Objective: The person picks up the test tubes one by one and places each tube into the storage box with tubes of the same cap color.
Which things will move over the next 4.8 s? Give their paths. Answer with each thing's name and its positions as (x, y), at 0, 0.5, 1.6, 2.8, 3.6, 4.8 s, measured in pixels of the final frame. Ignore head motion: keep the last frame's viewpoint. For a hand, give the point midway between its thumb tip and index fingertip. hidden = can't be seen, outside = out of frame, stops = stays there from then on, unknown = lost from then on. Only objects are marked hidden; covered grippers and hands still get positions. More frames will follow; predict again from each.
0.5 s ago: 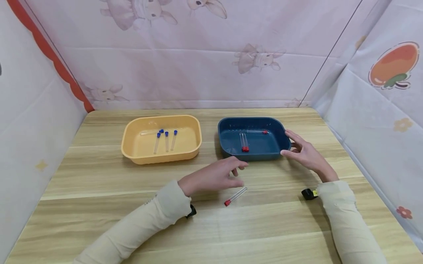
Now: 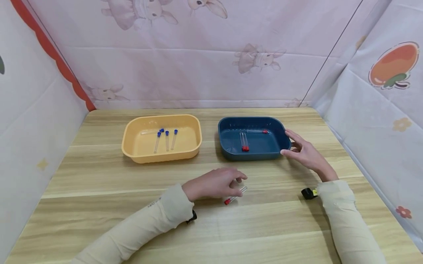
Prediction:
clear test tube with red cap: (236, 196) (236, 195) (234, 193) (235, 192) (235, 191) (248, 159)
left hand: (242, 186) (240, 190) (234, 189) (238, 194) (236, 194) (249, 161)

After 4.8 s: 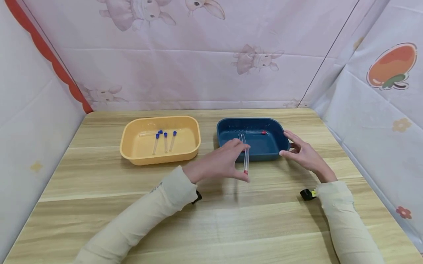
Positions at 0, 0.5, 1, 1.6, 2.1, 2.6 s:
clear test tube with red cap: (247, 161) (241, 139) (239, 134) (238, 138) (238, 142) hidden
left hand: (247, 163) (242, 141) (239, 134) (238, 137) (238, 143) unknown

